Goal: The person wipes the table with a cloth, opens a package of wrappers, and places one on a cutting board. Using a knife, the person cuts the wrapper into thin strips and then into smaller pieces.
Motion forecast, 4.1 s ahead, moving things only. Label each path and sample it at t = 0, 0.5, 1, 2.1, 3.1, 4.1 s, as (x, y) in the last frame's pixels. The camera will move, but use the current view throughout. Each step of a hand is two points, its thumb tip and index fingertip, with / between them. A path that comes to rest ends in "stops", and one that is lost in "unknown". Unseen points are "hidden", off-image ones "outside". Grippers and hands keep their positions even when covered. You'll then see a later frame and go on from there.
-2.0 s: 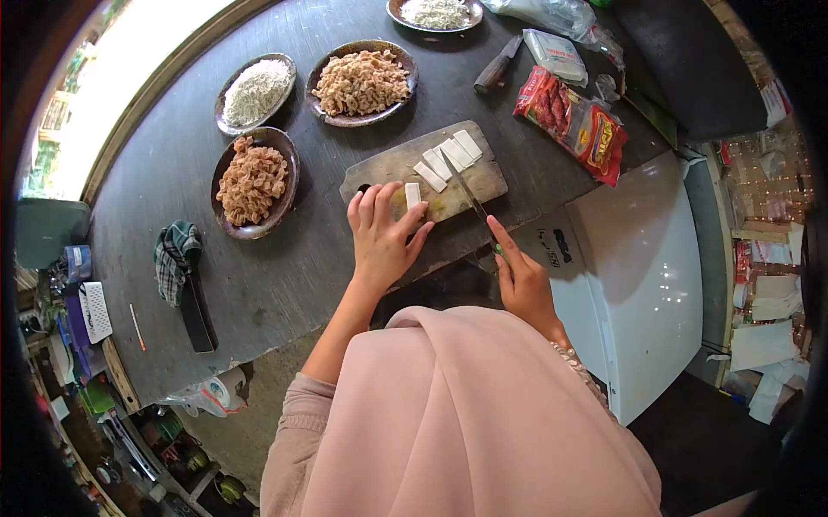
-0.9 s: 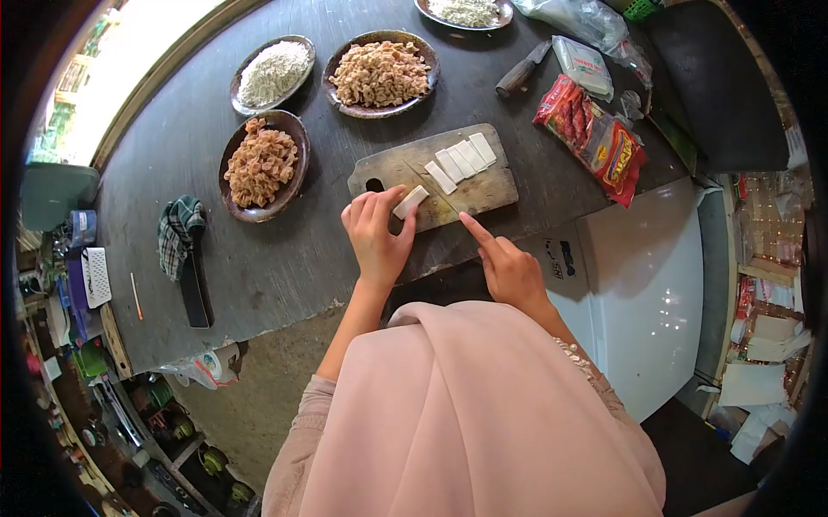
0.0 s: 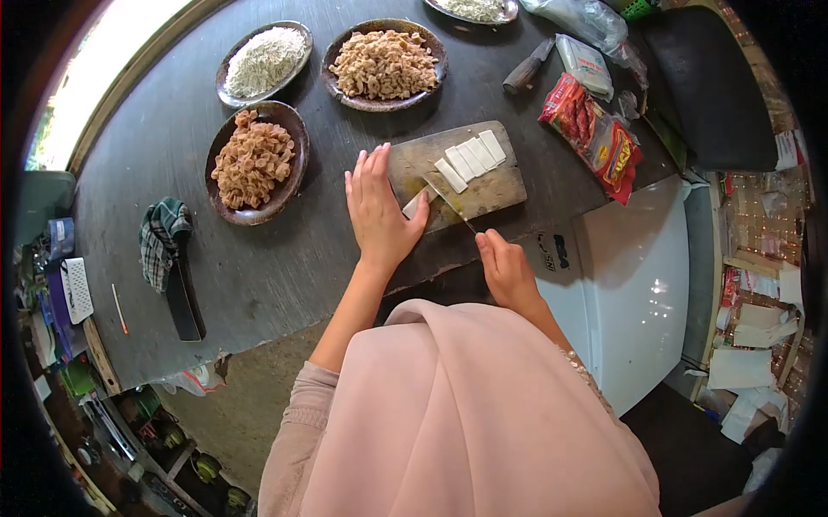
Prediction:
green-handled knife: (459, 215) (453, 204) (454, 206) (453, 208) (445, 207) (443, 204)
right hand: (477, 236)/(489, 252) (473, 230)/(486, 251) (474, 228)/(488, 248) (474, 231)/(483, 248) (459, 230)/(475, 246) (460, 225)/(474, 239)

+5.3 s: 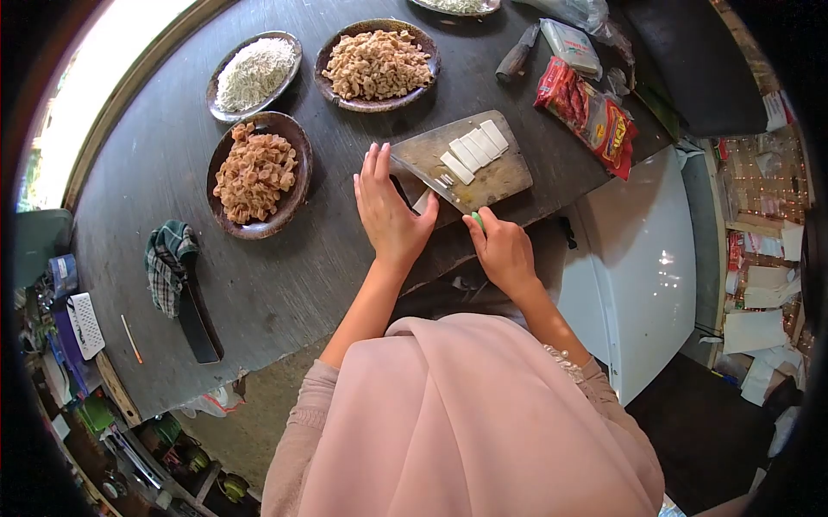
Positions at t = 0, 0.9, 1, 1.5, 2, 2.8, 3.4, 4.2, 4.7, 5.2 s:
green-handled knife: (446, 199) (449, 198) (449, 198) (448, 193) (444, 193) (445, 196) (452, 198) (450, 202) (465, 202) (464, 203)
right hand: (466, 217)/(483, 229) (467, 217)/(484, 228) (467, 217)/(484, 227) (466, 213)/(483, 224) (463, 214)/(481, 226) (464, 217)/(481, 228) (469, 220)/(484, 232) (466, 223)/(483, 235) (479, 220)/(491, 233) (487, 232)/(489, 227)

